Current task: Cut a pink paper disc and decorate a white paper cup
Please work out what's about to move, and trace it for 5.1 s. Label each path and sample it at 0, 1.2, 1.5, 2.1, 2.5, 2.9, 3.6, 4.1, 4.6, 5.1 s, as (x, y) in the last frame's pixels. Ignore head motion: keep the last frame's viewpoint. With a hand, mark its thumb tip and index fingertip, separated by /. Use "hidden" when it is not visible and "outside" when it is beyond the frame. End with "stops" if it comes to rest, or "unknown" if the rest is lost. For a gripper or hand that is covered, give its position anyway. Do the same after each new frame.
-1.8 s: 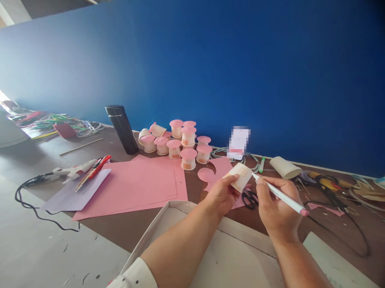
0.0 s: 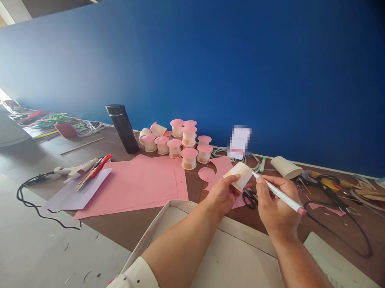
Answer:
white marker with pink end: (280, 194) (250, 188) (251, 189) (273, 186) (273, 187) (273, 187) (271, 188) (273, 187) (263, 187) (273, 194)
small pink marker cap: hidden hidden hidden hidden hidden hidden hidden hidden (247, 176) (237, 172)
left hand: (239, 175)/(239, 171) (233, 172)/(233, 167) (233, 173)/(233, 167) (232, 172)/(232, 168) (234, 173)/(232, 168) (246, 178)/(241, 171) (239, 184)/(237, 179) (233, 183)/(225, 170) (251, 178)/(248, 174) (236, 167)/(235, 170)
right hand: (260, 178)/(263, 178) (250, 192)/(243, 176) (250, 193)/(244, 178) (260, 177)/(264, 171) (259, 178)/(266, 169) (259, 178)/(266, 169) (257, 178)/(263, 170) (256, 176)/(261, 170) (248, 181)/(253, 169) (258, 181)/(255, 169)

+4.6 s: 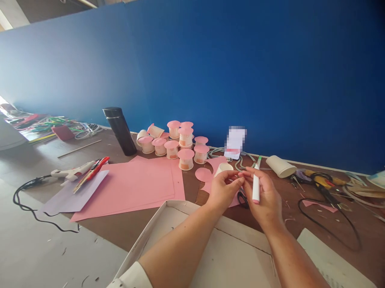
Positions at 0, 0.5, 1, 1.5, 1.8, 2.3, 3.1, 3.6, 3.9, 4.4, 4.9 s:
white paper cup: (224, 168) (224, 168) (224, 168) (224, 168) (224, 168) (224, 168) (224, 168) (224, 168) (224, 168) (224, 168) (229, 175)
white marker with pink end: (256, 186) (266, 192) (267, 196) (266, 195) (268, 195) (273, 193) (270, 194) (291, 192) (291, 194) stops
small pink marker cap: (241, 175) (231, 171) (232, 171) (238, 175) (240, 176) (243, 179) (241, 178) hidden hidden hidden hidden
left hand: (245, 177)/(242, 173) (230, 166)/(229, 170) (230, 167)/(231, 167) (236, 169)/(237, 170) (237, 170)/(239, 171) (240, 172)/(242, 177) (239, 171)/(241, 177) (211, 158)/(214, 161) (209, 162)/(211, 166) (217, 164)/(215, 168) (231, 179)/(218, 165)
right hand: (242, 179)/(247, 168) (251, 179)/(249, 168) (254, 180)/(250, 170) (253, 180)/(250, 170) (256, 178)/(248, 170) (266, 176)/(245, 170) (260, 177)/(240, 172) (292, 183)/(277, 176) (294, 191)/(281, 181) (290, 191)/(285, 184) (286, 189)/(280, 183)

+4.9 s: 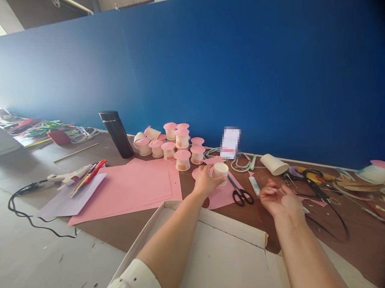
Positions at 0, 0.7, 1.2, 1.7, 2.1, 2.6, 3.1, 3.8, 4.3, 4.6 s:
white paper cup: (220, 173) (220, 173) (220, 174) (226, 182) (226, 186) (225, 190) (227, 185) (226, 188) stops
white marker with pink end: (283, 193) (303, 209) (292, 216) stops
white and blue glue tube: (254, 186) (254, 186) (254, 186) (253, 185) (250, 174) (253, 171) (254, 173) (275, 170) (283, 171) (267, 174)
left hand: (226, 178)/(213, 165) (224, 179)/(215, 169) (224, 179)/(215, 170) (229, 190)/(220, 177) (227, 196)/(220, 185) (238, 182)/(227, 167) (245, 182)/(239, 175) (247, 184)/(240, 184) (207, 184)/(206, 181) (208, 193)/(209, 180)
right hand: (278, 186)/(273, 180) (274, 184)/(269, 178) (259, 176)/(262, 175) (249, 189)/(255, 185) (249, 177)/(249, 179) (249, 175)/(247, 176) (246, 178)/(245, 169) (271, 171)/(264, 170) (278, 168)/(269, 166) (257, 173)/(254, 168)

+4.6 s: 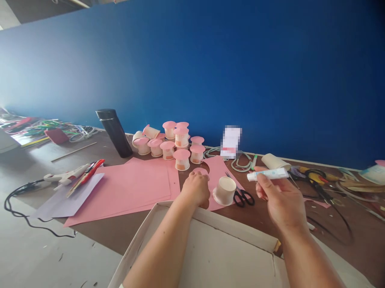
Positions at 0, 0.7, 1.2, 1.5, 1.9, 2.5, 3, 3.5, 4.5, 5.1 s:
white and blue glue tube: (269, 174) (254, 181) (246, 182) (248, 181) (246, 179) (243, 179) (248, 178) (249, 177) (241, 174) (234, 175)
left hand: (207, 193)/(208, 180) (234, 200)/(223, 183) (235, 201)/(221, 184) (235, 200)/(221, 184) (235, 201)/(221, 184) (236, 203)/(223, 185) (237, 207)/(225, 187) stops
right hand: (259, 174)/(255, 168) (242, 181)/(242, 177) (236, 181)/(237, 180) (237, 180)/(240, 181) (235, 181)/(238, 181) (233, 183)/(235, 182) (238, 179)/(238, 175) (239, 176)/(240, 174) (232, 177)/(232, 172) (228, 177)/(228, 173)

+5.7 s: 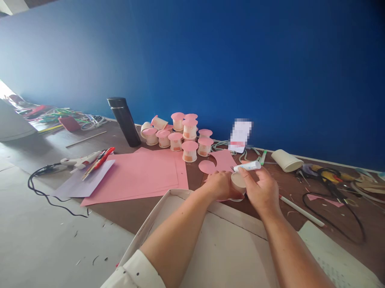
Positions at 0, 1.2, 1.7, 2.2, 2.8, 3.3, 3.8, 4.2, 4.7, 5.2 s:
white and blue glue tube: (248, 166) (248, 170) (251, 171) (249, 173) (254, 172) (263, 173) (252, 176) (256, 173) (254, 182) (258, 177)
right hand: (241, 168)/(241, 163) (239, 174)/(240, 171) (243, 174)/(244, 170) (241, 175)/(244, 177) (245, 175)/(247, 175) (251, 174)/(251, 173) (246, 177)/(246, 171) (248, 175)/(250, 170) (244, 182)/(244, 178) (246, 178)/(248, 172)

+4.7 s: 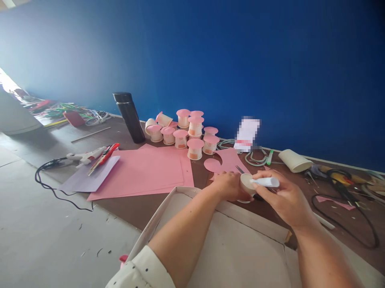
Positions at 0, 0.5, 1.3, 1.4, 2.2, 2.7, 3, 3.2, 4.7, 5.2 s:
white paper cup: (247, 185) (248, 186) (248, 187) (248, 187) (248, 187) (250, 186) (250, 186) (250, 185) (250, 182) (249, 171)
white and blue glue tube: (266, 182) (269, 177) (258, 173) (257, 173) (259, 172) (268, 171) (265, 171) (263, 171) (281, 171) hidden
left hand: (255, 201)/(241, 183) (255, 202)/(241, 183) (257, 203)/(245, 185) (257, 202)/(244, 185) (258, 203)/(243, 185) (258, 203)/(242, 185) (257, 202)/(243, 185) (258, 202)/(243, 185) (257, 198)/(242, 180) (248, 179)/(242, 162)
right hand: (255, 182)/(255, 178) (256, 178)/(258, 171) (249, 175)/(251, 167) (249, 175)/(250, 167) (253, 173)/(254, 166) (257, 171)/(259, 166) (256, 172)/(257, 165) (256, 173)/(256, 166) (271, 170)/(277, 158) unknown

